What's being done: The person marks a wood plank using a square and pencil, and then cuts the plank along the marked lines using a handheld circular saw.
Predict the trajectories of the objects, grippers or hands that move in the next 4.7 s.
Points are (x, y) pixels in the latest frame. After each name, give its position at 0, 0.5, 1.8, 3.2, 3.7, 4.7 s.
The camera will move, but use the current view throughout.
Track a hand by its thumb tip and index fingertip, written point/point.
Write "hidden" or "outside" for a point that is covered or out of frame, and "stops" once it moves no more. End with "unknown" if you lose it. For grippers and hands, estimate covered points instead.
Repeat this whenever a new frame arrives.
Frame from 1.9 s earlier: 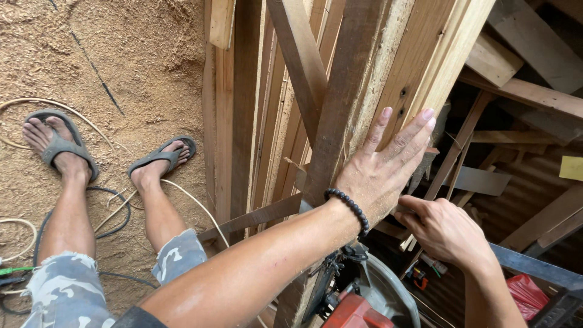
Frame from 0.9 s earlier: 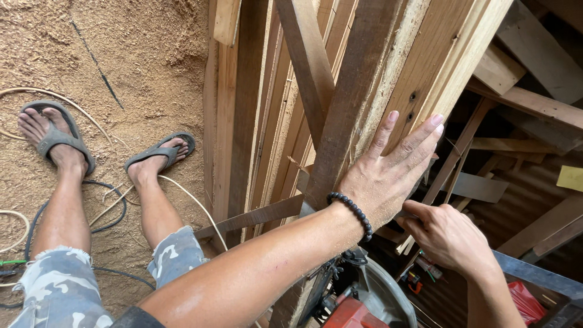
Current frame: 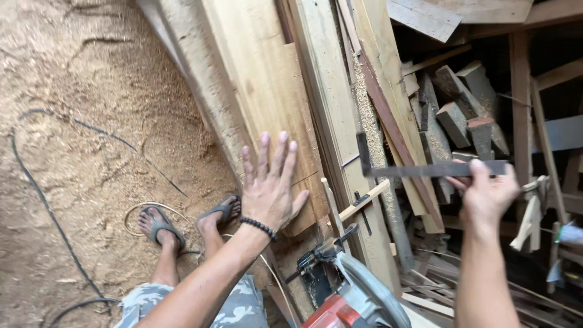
black metal try square: (410, 170) (334, 126) (344, 135) stops
red and grey circular saw: (351, 296) (351, 296) (360, 314) (343, 146) (348, 149) (366, 145)
left hand: (308, 192)/(294, 141) (311, 189)/(294, 142) (346, 274)/(357, 257) (354, 163)/(348, 177) (354, 164)/(348, 177) (362, 162)/(358, 175)
right hand: (472, 159)/(482, 161) (368, 160)/(365, 158) outside (378, 203)/(370, 197) (382, 202)/(378, 210) (415, 192)/(388, 201)

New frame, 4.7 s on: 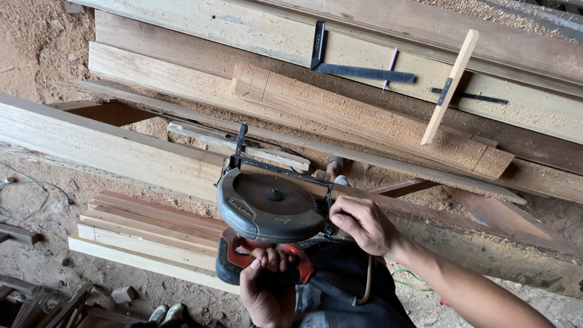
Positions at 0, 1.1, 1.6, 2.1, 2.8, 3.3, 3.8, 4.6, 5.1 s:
right hand: (333, 223)/(335, 224) (327, 218)/(327, 218) (327, 218)/(327, 218) (329, 242)/(345, 242) (330, 219)/(325, 218) (327, 219)/(327, 220) (327, 218)/(328, 220) (331, 220)/(335, 236) (333, 224)/(338, 229)

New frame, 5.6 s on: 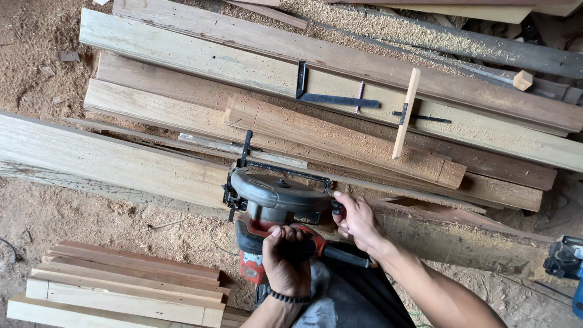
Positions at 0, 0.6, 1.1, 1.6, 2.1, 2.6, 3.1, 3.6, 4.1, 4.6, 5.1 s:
red and grey circular saw: (275, 208) (265, 216) (367, 248) (360, 248) (351, 247) (330, 237) (306, 226) (263, 215) (200, 203) (141, 196) (74, 178)
left hand: (276, 232)/(281, 242) (214, 231)/(233, 244) (331, 242)/(320, 232) (325, 235)/(320, 241) (319, 233)/(310, 241) (301, 222)/(296, 226) (282, 218)/(283, 216) (246, 206)/(246, 204) (192, 197)/(192, 193) (141, 191)/(140, 188) (81, 183)/(79, 182)
right hand: (337, 195)/(333, 210) (259, 264)/(254, 229) (367, 299)/(366, 270) (366, 303)/(365, 282) (358, 297)/(361, 281) (322, 292)/(321, 275) (308, 273)/(308, 263) (244, 265)/(245, 254) (167, 250)/(171, 239) (70, 236)/(78, 229) outside

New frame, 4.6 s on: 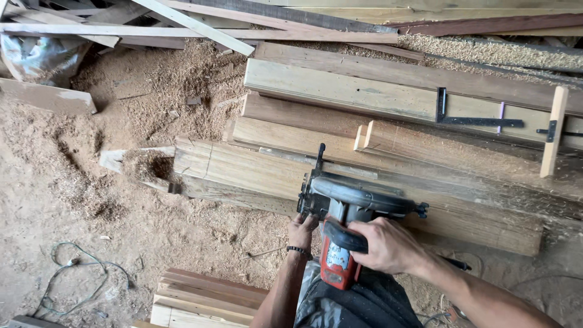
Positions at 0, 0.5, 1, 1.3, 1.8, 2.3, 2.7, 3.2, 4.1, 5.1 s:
red and grey circular saw: (351, 217) (294, 202) (235, 196) (204, 186) (180, 185) (138, 172) (253, 178) (565, 250) outside outside
left hand: (315, 215)/(313, 211) (267, 208)/(266, 207) (219, 200)/(214, 202) (188, 193)/(187, 197) (169, 197)/(168, 201) (123, 199)/(129, 193) (225, 182)/(228, 179) (403, 222)/(416, 198) (478, 236)/(504, 201) (506, 186)/(490, 174)
right hand: (349, 251)/(349, 245) (279, 234)/(277, 219) (197, 219)/(202, 200) (156, 214)/(165, 189) (101, 192)/(131, 181) (67, 188)/(97, 171) (195, 221)/(232, 203) (555, 294)/(559, 264) outside (540, 158)/(533, 151)

